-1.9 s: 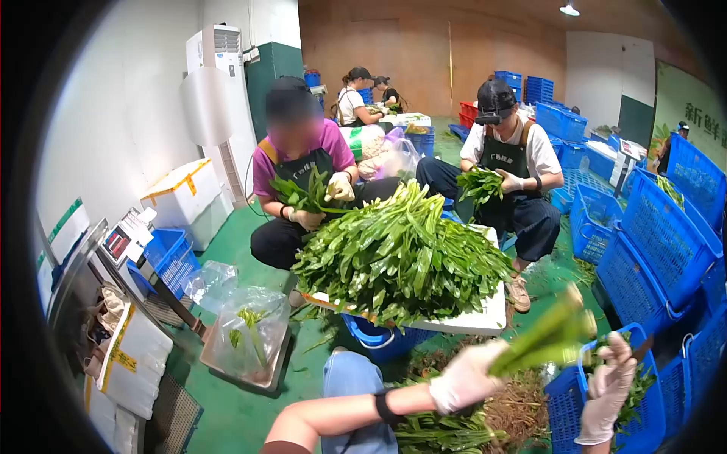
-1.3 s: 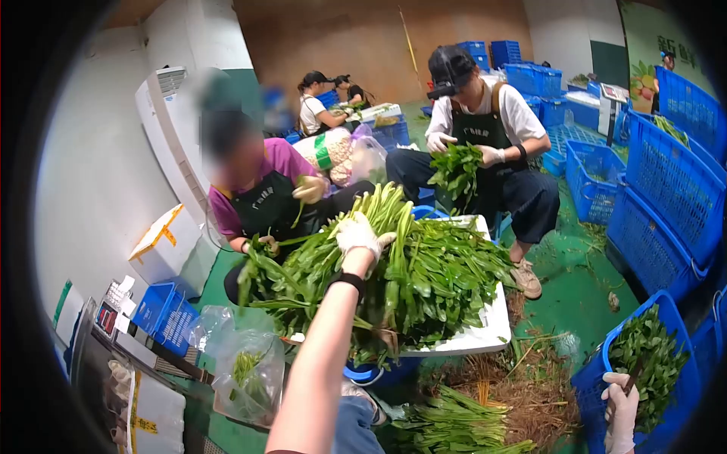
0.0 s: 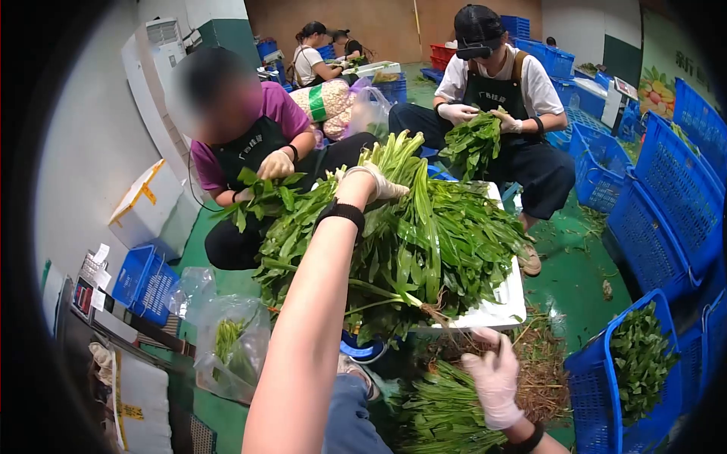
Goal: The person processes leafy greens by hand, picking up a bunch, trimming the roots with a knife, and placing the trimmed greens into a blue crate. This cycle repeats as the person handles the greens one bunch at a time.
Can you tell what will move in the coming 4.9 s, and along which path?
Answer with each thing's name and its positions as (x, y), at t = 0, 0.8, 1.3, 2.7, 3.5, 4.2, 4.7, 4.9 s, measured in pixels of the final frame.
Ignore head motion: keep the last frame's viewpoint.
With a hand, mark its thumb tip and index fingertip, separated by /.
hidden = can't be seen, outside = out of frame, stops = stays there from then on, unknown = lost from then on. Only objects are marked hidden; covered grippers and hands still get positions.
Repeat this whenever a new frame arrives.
small knife: (482, 343) (517, 390) (514, 337) (619, 404) (564, 394) hidden hidden hidden
bunch of long leafy greens: (392, 193) (382, 193) (389, 240) hidden hidden hidden hidden hidden
thin bunch of leafy greens: (381, 295) (435, 347) (451, 394) outside (555, 451) (539, 424) (544, 445) (560, 449)
left hand: (408, 197)/(369, 168) (400, 193)/(370, 178) (429, 215)/(413, 140) (575, 418)/(582, 404) (555, 402)/(557, 410) (531, 402)/(533, 381) (535, 417)/(541, 407) (559, 433)/(560, 432)
right hand: (462, 355)/(478, 332) (474, 384)/(481, 377) (483, 338)/(486, 331) (595, 407)/(598, 401) (566, 408)/(562, 388) (532, 432)/(531, 416) (564, 429)/(564, 418) (572, 426)/(582, 401)

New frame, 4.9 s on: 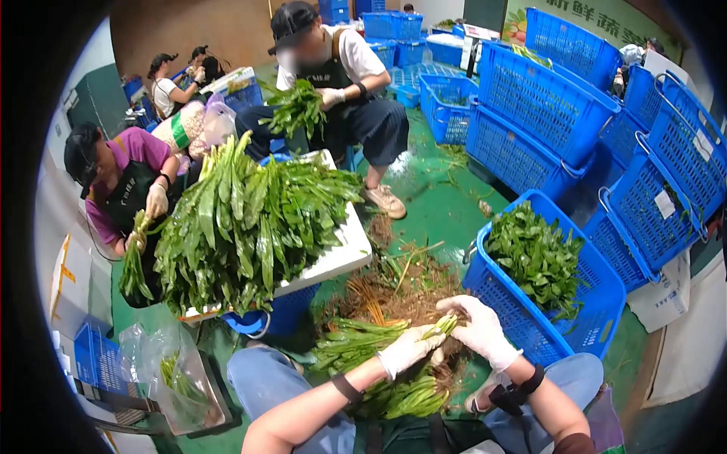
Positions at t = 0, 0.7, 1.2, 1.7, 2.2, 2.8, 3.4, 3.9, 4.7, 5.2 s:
small knife: hidden (437, 312) (457, 307) (472, 299) (493, 288) (505, 272) (507, 286) (492, 296) (440, 310) (443, 310)
thin bunch of leafy greens: (418, 346) (404, 336) (391, 340) (418, 346) (183, 181) (221, 202) hidden hidden hidden hidden
bunch of long leafy greens: hidden hidden hidden hidden hidden hidden (377, 343) (380, 349) (400, 353) (411, 354)
left hand: (442, 339)/(448, 338) (419, 328)/(428, 319) (410, 320)/(421, 312) (440, 361)/(446, 336) (192, 176)/(180, 163) (228, 168)/(194, 154) (400, 316)/(399, 309) (398, 348)/(392, 325) (424, 307)/(428, 316) (433, 318)/(441, 328)
right hand: (453, 329)/(450, 302) (445, 321)/(434, 311) (459, 311)/(445, 318) (445, 307)/(448, 312) (498, 267)/(481, 275) (488, 279)/(478, 275) (492, 307)/(485, 296) (480, 314)/(474, 308) (449, 325)/(441, 306) (453, 318)/(443, 317)

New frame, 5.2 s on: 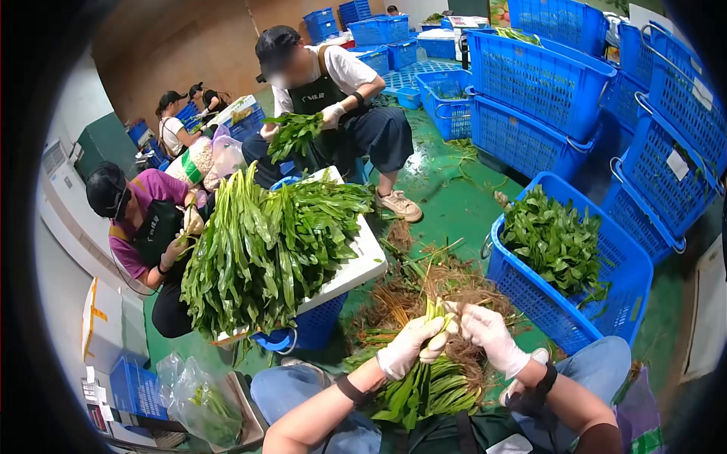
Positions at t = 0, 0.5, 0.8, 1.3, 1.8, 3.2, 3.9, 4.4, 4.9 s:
small knife: (453, 310) (451, 326) (456, 329) (451, 323) hidden hidden (480, 292) (474, 310) (467, 317)
bunch of long leafy greens: (420, 358) (421, 359) (424, 360) (417, 361) (399, 337) (383, 341) (426, 361) stops
left hand: (442, 320)/(453, 329) (451, 340)/(457, 335) (451, 344)/(455, 343) (449, 341)/(448, 334) (433, 321)/(431, 302) (410, 306)/(411, 294) (446, 325)/(455, 322) (439, 320)/(449, 319) (429, 314)/(437, 313)
right hand: (463, 318)/(454, 317) (461, 331)/(455, 324) (468, 333)/(462, 334) (461, 331)/(447, 315) (507, 306)/(498, 311) (468, 327)/(457, 310) (461, 304)/(462, 304) (456, 314)/(456, 314) (463, 318)/(456, 312)

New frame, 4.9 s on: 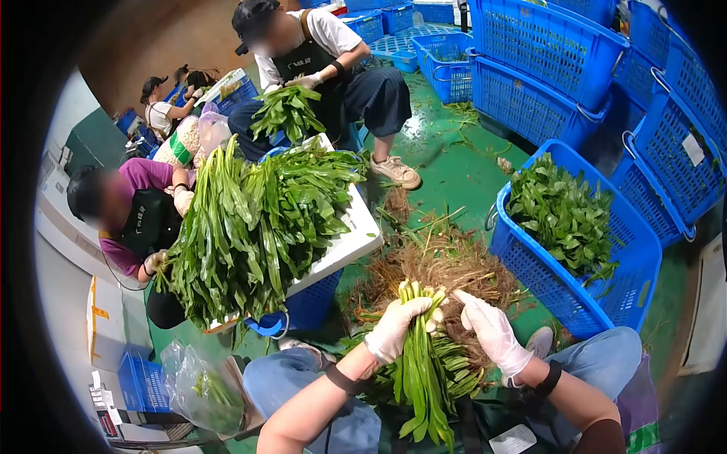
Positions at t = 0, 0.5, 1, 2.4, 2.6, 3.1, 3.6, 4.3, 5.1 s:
small knife: (472, 305) (464, 312) (456, 319) (464, 289) (458, 319) (480, 302) (508, 279) (525, 240) (553, 251)
bunch of long leafy greens: (420, 354) (414, 360) (415, 371) (408, 372) (415, 378) (405, 373) (437, 342) (218, 200) (228, 220)
left hand: (429, 300)/(438, 299) (440, 312)/(451, 318) (450, 327)/(457, 332) (450, 332)/(459, 336) (455, 339)/(459, 343) (441, 328)/(446, 324) (463, 349)/(453, 294) (222, 180)/(181, 176) (405, 290)/(415, 279)
right hand: (468, 307)/(460, 297) (478, 301)/(471, 289) (466, 326)/(456, 311) (490, 309)/(475, 288) (467, 332)/(458, 314) (510, 293)/(507, 294) (473, 287)/(479, 283) (507, 251)/(498, 245) (533, 266)/(519, 261)

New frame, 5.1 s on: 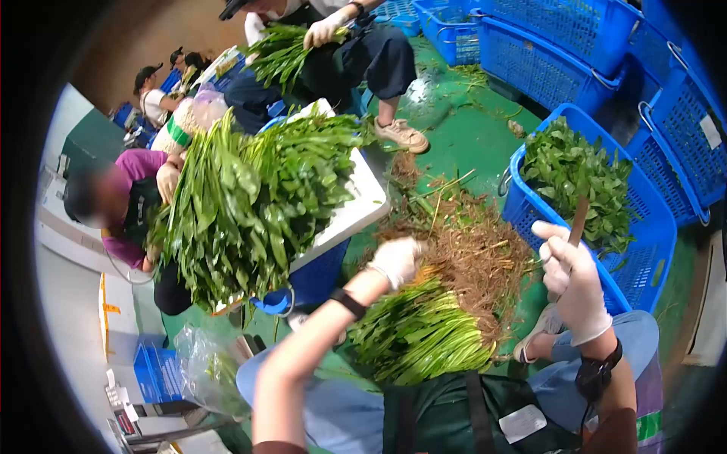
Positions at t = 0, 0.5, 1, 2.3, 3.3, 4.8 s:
small knife: (578, 222) (566, 240) (554, 257) (495, 279) (511, 222) (488, 272)
thick bunch of leafy greens: (403, 323) (417, 323) (416, 320) (405, 342) (422, 310) (420, 334)
left hand: (414, 261)/(425, 249) (431, 306)/(426, 283) (441, 301)/(429, 281) (421, 304)/(434, 287) (431, 249)/(436, 238) (453, 294)/(453, 292)
right hand: (556, 239)/(540, 232) (550, 256)/(538, 251) (537, 275)/(523, 267) (465, 299)/(462, 279) (471, 244)/(476, 228) (477, 277)/(471, 273)

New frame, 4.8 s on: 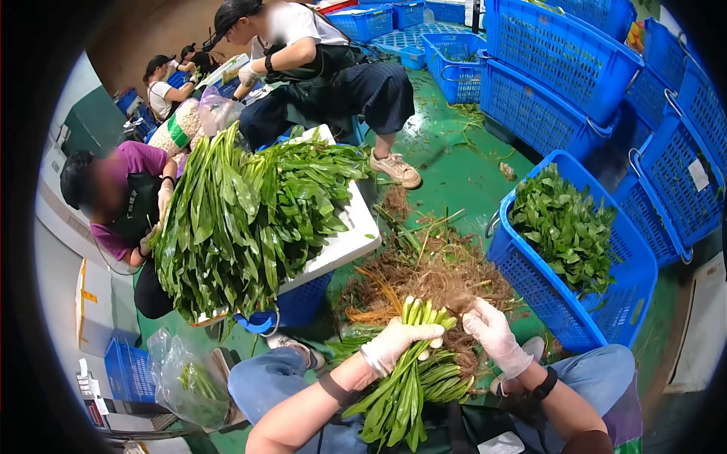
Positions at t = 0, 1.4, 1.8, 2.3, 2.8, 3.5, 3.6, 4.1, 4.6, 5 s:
small knife: (474, 311) (484, 323) (476, 328) (483, 307) (455, 329) (471, 316) (474, 317) (479, 321) (458, 321) hidden
thick bunch of leafy greens: (406, 365) (420, 374) (414, 376) (405, 372) (406, 377) (413, 380) (414, 380) (413, 380) (398, 380) (403, 384)
left hand: (440, 330)/(439, 328) (447, 340)/(457, 338) (451, 341)/(453, 332) (438, 334)/(439, 322) (447, 344)/(443, 331) (455, 356)/(456, 340) (454, 352)/(454, 338) (451, 346)/(446, 338) (433, 332)/(432, 329) (439, 349)/(443, 344)
right hand: (463, 315)/(457, 311) (460, 321)/(464, 321) (452, 333)/(468, 326) (475, 321)/(484, 289) (466, 333)/(469, 324) (460, 329)/(463, 307) (461, 328)/(467, 304) (458, 330)/(460, 316) (472, 326)/(461, 320) (490, 315)/(478, 310)

